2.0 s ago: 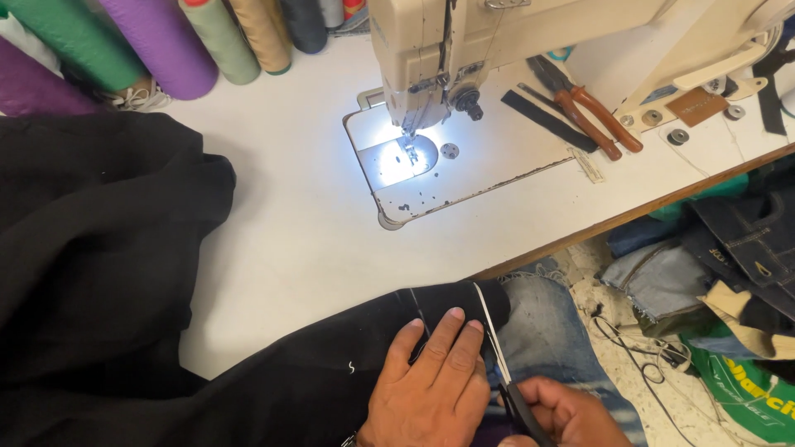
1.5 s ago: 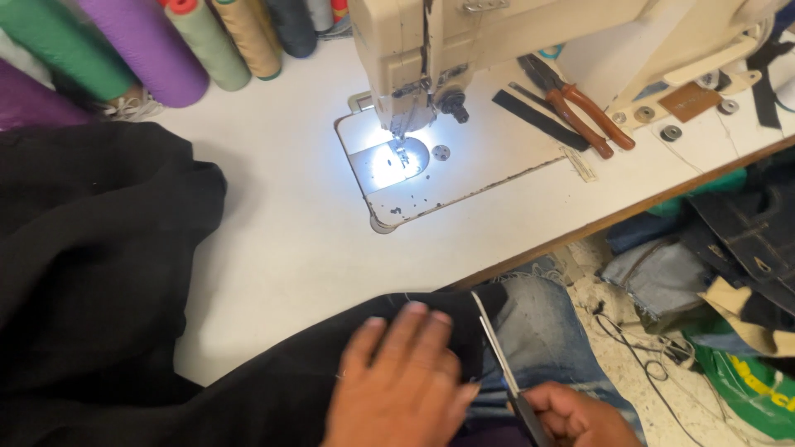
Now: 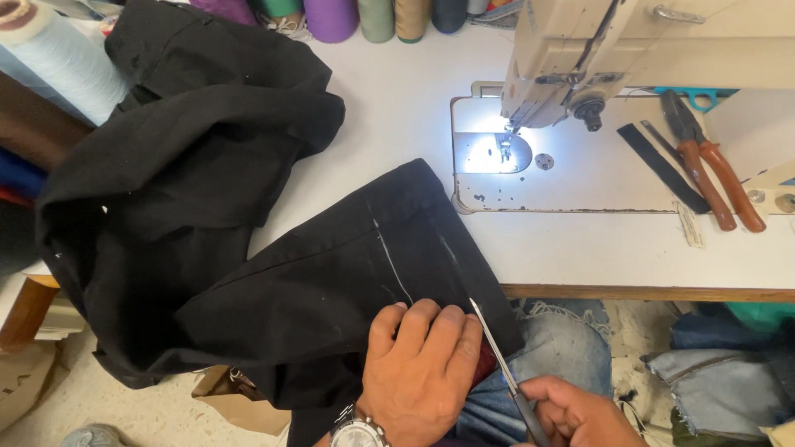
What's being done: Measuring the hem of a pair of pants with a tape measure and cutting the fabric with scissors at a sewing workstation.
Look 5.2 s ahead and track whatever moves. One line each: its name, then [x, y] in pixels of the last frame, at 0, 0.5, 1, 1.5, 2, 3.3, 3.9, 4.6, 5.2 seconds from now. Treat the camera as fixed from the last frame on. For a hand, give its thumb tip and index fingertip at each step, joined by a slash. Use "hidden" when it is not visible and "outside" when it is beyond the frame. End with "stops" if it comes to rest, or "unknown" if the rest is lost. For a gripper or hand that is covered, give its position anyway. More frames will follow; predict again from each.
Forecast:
black pants: [224, 223] [216, 231] [227, 225] [223, 226] [221, 226] [216, 226] [219, 224] [224, 207] [217, 202]
scissors with black and blue handles: [514, 390] [514, 386] [509, 375] [502, 358] [500, 356] [497, 339] [505, 347] [504, 365] [505, 359]
left hand: [466, 324]/[473, 319] [471, 329]/[473, 332] [484, 351]/[482, 352] [490, 369]/[483, 370] [490, 372]/[484, 378] [483, 381]/[477, 393] [477, 312]/[462, 289] [464, 292]/[464, 283] [481, 322]/[472, 297]
right hand: outside/[507, 395] [533, 416]/[501, 401] [492, 411]/[491, 383] [494, 405]/[492, 380] [494, 400]/[491, 373] [482, 385]/[482, 362] [493, 394]/[482, 373] [485, 417]/[489, 374] [490, 411]/[488, 378]

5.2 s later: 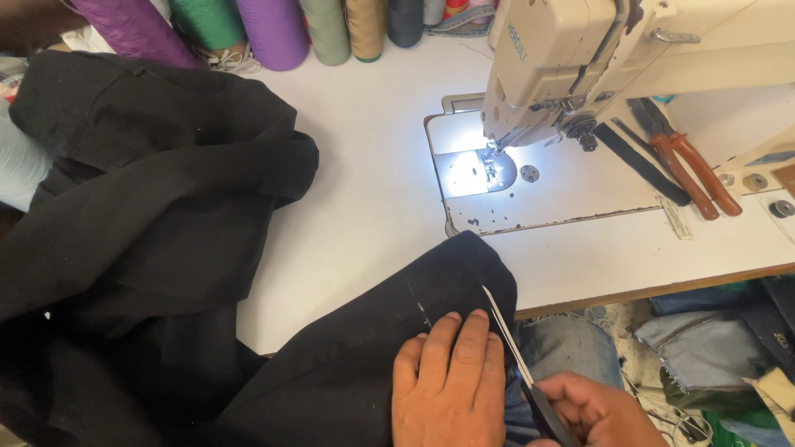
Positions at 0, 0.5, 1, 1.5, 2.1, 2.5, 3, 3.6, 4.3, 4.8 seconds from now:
black pants: [199, 292] [192, 294] [194, 299] [196, 299] [185, 305] [317, 437] [228, 346] [229, 330] [230, 329] [223, 321]
scissors with black and blue handles: [528, 381] [533, 388] [536, 390] [536, 388] [526, 394] [554, 310] [564, 423] [568, 430] [572, 445] outside
left hand: [522, 375]/[498, 340] [522, 389]/[509, 375] [519, 394]/[516, 398] [522, 404]/[519, 409] [393, 392]/[342, 339] outside/[261, 375] [524, 420]/[517, 387] [539, 391]/[540, 382] [560, 407]/[559, 408] [530, 445]/[500, 389]
right hand: [525, 441]/[514, 404] [553, 412]/[523, 402] [545, 427]/[526, 403] [549, 421]/[529, 399] [553, 420]/[519, 385] [543, 438]/[537, 352] outside/[554, 439] outside/[559, 437] outside outside

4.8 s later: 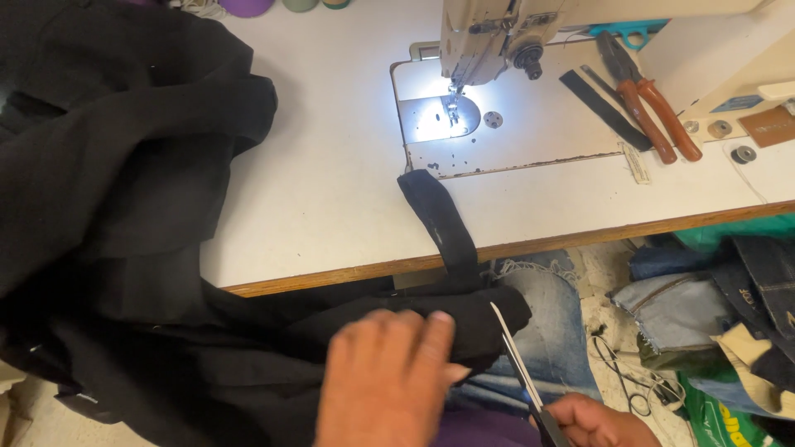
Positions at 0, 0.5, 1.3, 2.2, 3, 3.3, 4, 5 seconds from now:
black pants: [161, 242] [160, 236] [152, 225] [137, 237] [137, 252] [136, 252] [136, 259] [126, 268]
scissors with black and blue handles: [534, 400] [518, 323] [442, 320] [439, 308] [454, 309] [457, 312] [452, 305] [434, 285]
left hand: [468, 370]/[438, 315] [341, 347]/[340, 289] [321, 312]/[280, 232] [378, 272]/[384, 262] [370, 280]/[385, 273] [375, 280]/[389, 281] [385, 286]/[394, 290] [381, 303]/[394, 318]
right hand: [559, 426]/[528, 416] [497, 347]/[481, 320] [453, 382]/[443, 350] [453, 375]/[451, 341] [473, 365]/[471, 333] [477, 371]/[476, 332] [470, 360]/[475, 325] [452, 345]/[466, 314]

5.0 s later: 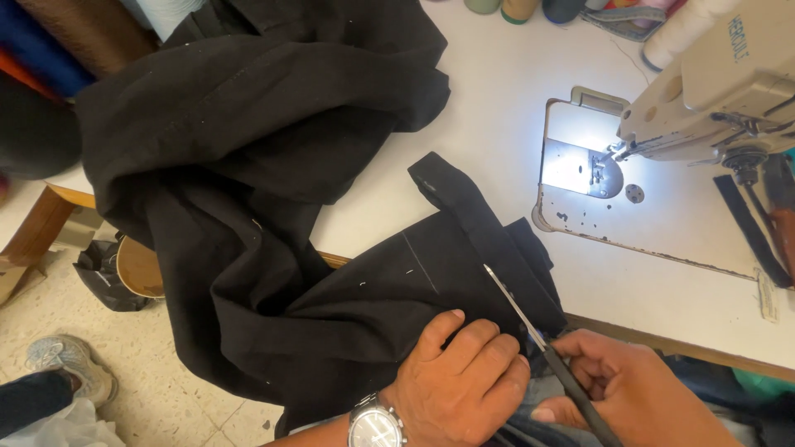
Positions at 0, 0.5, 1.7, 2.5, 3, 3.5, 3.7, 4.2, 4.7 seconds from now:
black pants: [273, 211] [270, 211] [268, 219] [260, 208] [263, 274] [263, 274] [263, 274] [239, 257] [269, 249]
scissors with black and blue handles: [543, 344] [540, 335] [539, 322] [751, 302] [705, 263] [704, 245] [649, 205] stops
black fabric hem strip: [532, 247] [532, 247] [532, 247] [532, 247] [577, 319] outside outside outside [145, 409]
black fabric hem strip: [484, 230] [484, 230] [484, 230] [484, 230] [475, 213] outside outside [252, 443] [154, 400]
left hand: [516, 352]/[519, 370] [513, 362]/[516, 382] [524, 376]/[516, 391] [478, 393]/[486, 393] [549, 331]/[575, 286] outside outside [245, 436]/[266, 400] [176, 393]/[180, 408]
right hand: [526, 405]/[543, 377] [524, 393]/[536, 369] [541, 384]/[555, 348] [724, 382]/[712, 289] [696, 306]/[715, 262] [663, 271]/[677, 237] [498, 384]/[493, 351] outside/[292, 434] [371, 385]/[382, 351]

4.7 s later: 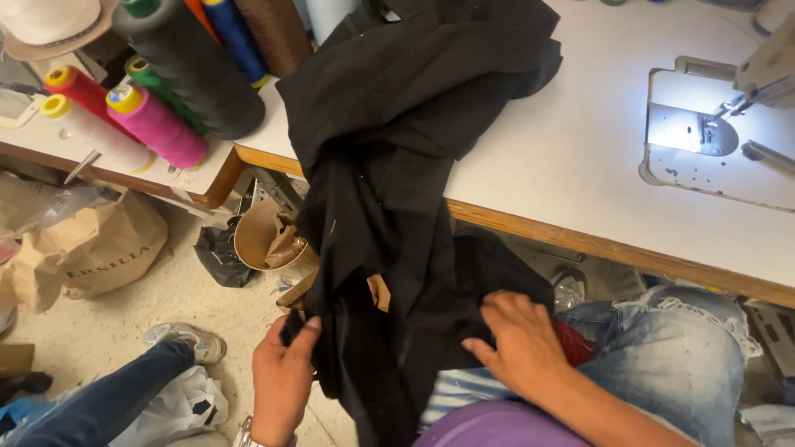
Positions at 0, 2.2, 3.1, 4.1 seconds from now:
black pants: [397, 199] [439, 98] [435, 98] [419, 129]
left hand: [315, 320]/[316, 333] [483, 130]/[486, 112] [493, 62]/[484, 46] [490, 63]/[479, 46]
right hand: [472, 338]/[481, 310] outside [613, 336]/[603, 317] outside

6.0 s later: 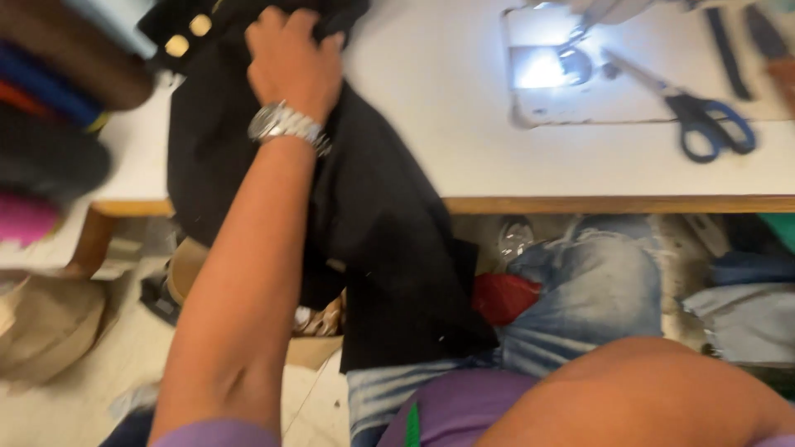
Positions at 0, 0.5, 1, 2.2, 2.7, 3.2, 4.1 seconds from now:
black pants: [329, 174] [343, 179] [356, 183] [316, 234] [339, 181] [169, 157] [323, 105]

